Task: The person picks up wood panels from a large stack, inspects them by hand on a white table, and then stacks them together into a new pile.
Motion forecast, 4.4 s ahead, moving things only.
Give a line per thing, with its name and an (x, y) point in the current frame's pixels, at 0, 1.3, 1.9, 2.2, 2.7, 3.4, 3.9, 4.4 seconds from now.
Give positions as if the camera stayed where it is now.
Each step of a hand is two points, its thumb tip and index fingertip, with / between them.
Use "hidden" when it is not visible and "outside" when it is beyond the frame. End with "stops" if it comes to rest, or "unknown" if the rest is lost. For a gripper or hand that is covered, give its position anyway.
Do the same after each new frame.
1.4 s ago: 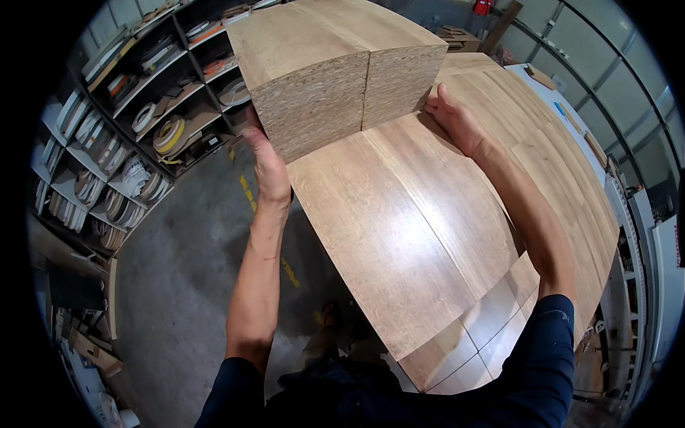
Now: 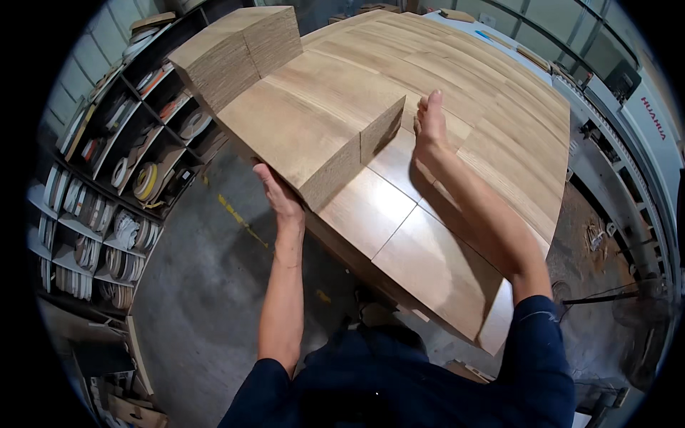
light wood panel: hidden hidden hidden hidden (555, 72) (555, 72) (535, 62) (525, 61)
left hand: (254, 169)/(266, 149) (365, 312)/(368, 275) (659, 251)/(657, 252) (644, 164)/(641, 166) (550, 69)/(552, 64) (531, 59)/(528, 56) (519, 56)/(512, 46) (516, 52)/(512, 52)
right hand: (437, 93)/(422, 99) (493, 89)/(493, 68) (575, 212)/(573, 204) (586, 180)/(584, 177) (579, 157)/(576, 159) (552, 75)/(545, 76) (524, 60)/(522, 60) (539, 69)/(540, 76)

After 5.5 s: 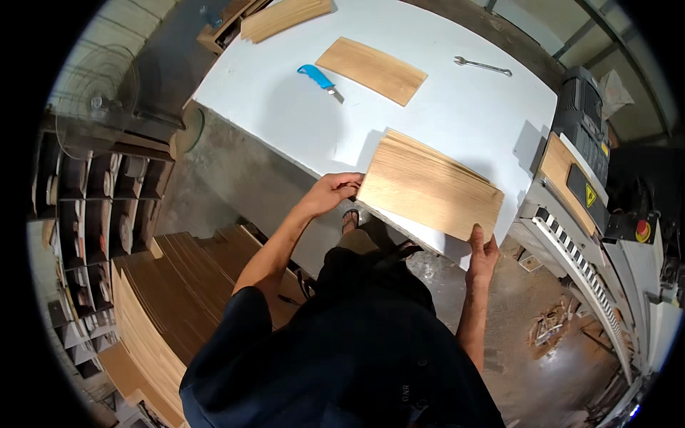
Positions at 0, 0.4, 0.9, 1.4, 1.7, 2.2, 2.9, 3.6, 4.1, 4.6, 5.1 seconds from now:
light wood panel: (428, 193) (462, 203) (437, 193) (437, 191) (437, 189) (434, 188) (432, 190) (429, 180) (401, 93) (385, 73) (385, 73)
left hand: (356, 187)/(364, 180) (367, 186)/(368, 184) (361, 173)/(362, 173) (348, 179)/(345, 179) (348, 182)/(344, 181) (349, 188)/(345, 188) (350, 192)/(342, 185) (393, 165)/(376, 144) (364, 75)/(359, 62) (346, 196)/(345, 180) (366, 226)/(359, 229)
right hand: (478, 227)/(476, 224) (503, 233)/(498, 231) (392, 205)/(399, 151) (398, 203)/(406, 153) (394, 202)/(408, 153) (392, 206)/(409, 155) (390, 198)/(414, 155) (475, 209)/(473, 214) (451, 123)/(452, 124) (382, 217)/(391, 162) (384, 201)/(394, 157)

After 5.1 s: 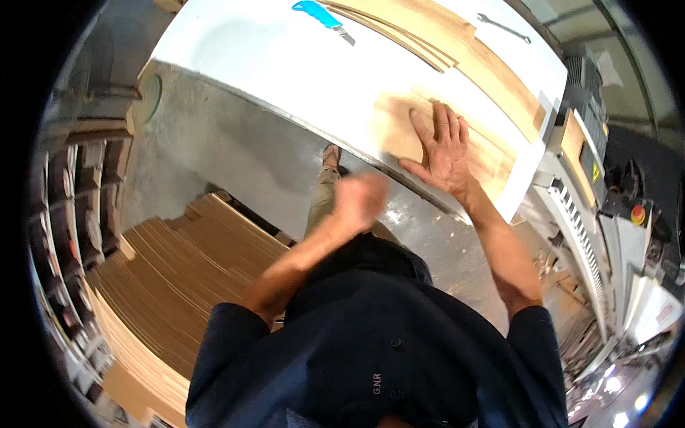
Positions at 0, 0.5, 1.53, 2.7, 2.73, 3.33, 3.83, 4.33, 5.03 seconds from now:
light wood panel: (412, 19) (412, 19) (412, 19) (412, 19) (412, 19) (452, 148) (431, 142) (422, 142) (453, 155)
light wood panel: (441, 144) (444, 135) (427, 130) outside outside outside stops
thin edge banding strip: (385, 175) (395, 184) (373, 306) hidden hidden hidden hidden hidden hidden
left hand: (381, 191)/(374, 194) (399, 204)/(396, 206) (346, 348)/(329, 348) outside outside (407, 168)/(424, 114) (378, 163)/(394, 103) (395, 176)/(425, 125) (365, 52)/outside
right hand: (403, 162)/(416, 113) (396, 157)/(419, 100) (391, 121)/(433, 85) (374, 61)/(402, 32) (380, 72)/(408, 44) (429, 128)/(460, 114) (489, 189)/(507, 185) (473, 173)/(507, 160) (451, 90)/(465, 88)

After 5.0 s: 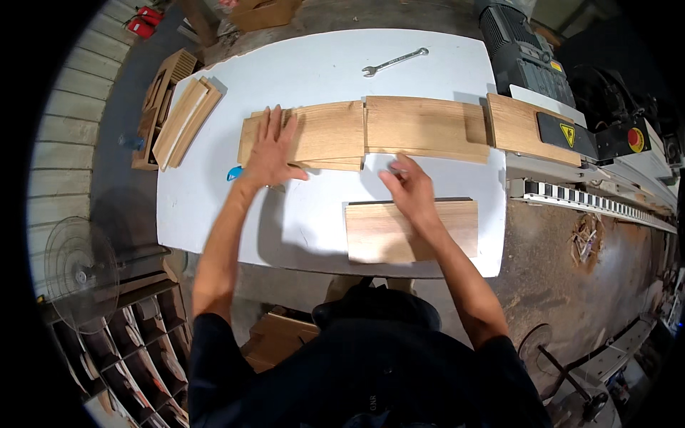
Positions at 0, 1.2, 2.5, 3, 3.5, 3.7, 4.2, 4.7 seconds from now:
light wood panel: (305, 134) (415, 230) hidden hidden hidden hidden hidden hidden
light wood panel: hidden (316, 139) (385, 224) (409, 225) (410, 232) (410, 232) hidden hidden
light wood panel: hidden hidden (310, 141) (310, 141) (306, 141) (302, 145) (420, 234) (416, 231)
left hand: (303, 179)/(295, 117) (402, 258)/(416, 212) (380, 256)/(397, 205) (406, 263)/(423, 213) (295, 171)/(312, 116) (290, 178)/(300, 127) (397, 264)/(407, 222) (396, 260)/(409, 210)
right hand: (380, 177)/(398, 159) (470, 226)/(492, 197) (419, 264)/(439, 229) (476, 210)/(493, 186) (502, 255)/(513, 245) (508, 252)/(516, 241) (393, 243)/(406, 206) (511, 217)/(515, 204)

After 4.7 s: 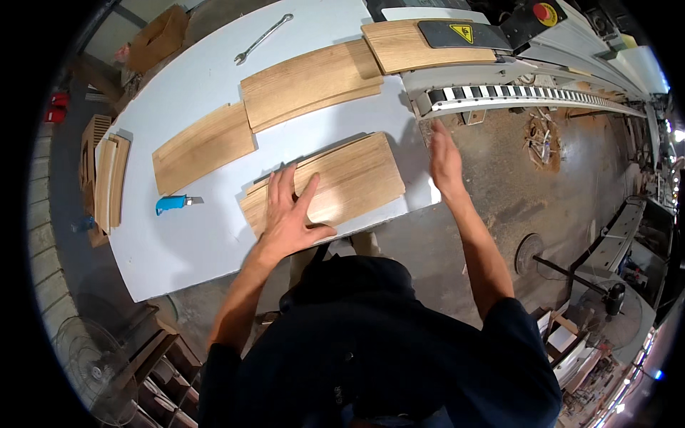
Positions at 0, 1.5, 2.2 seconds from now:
light wood panel: (203, 148) (335, 200) (311, 201)
left hand: (324, 226)/(311, 172) (329, 238)/(315, 184) (212, 177)/(207, 116)
right hand: (429, 138)/(433, 124) (353, 153)/(373, 115) (354, 194)/(370, 163)

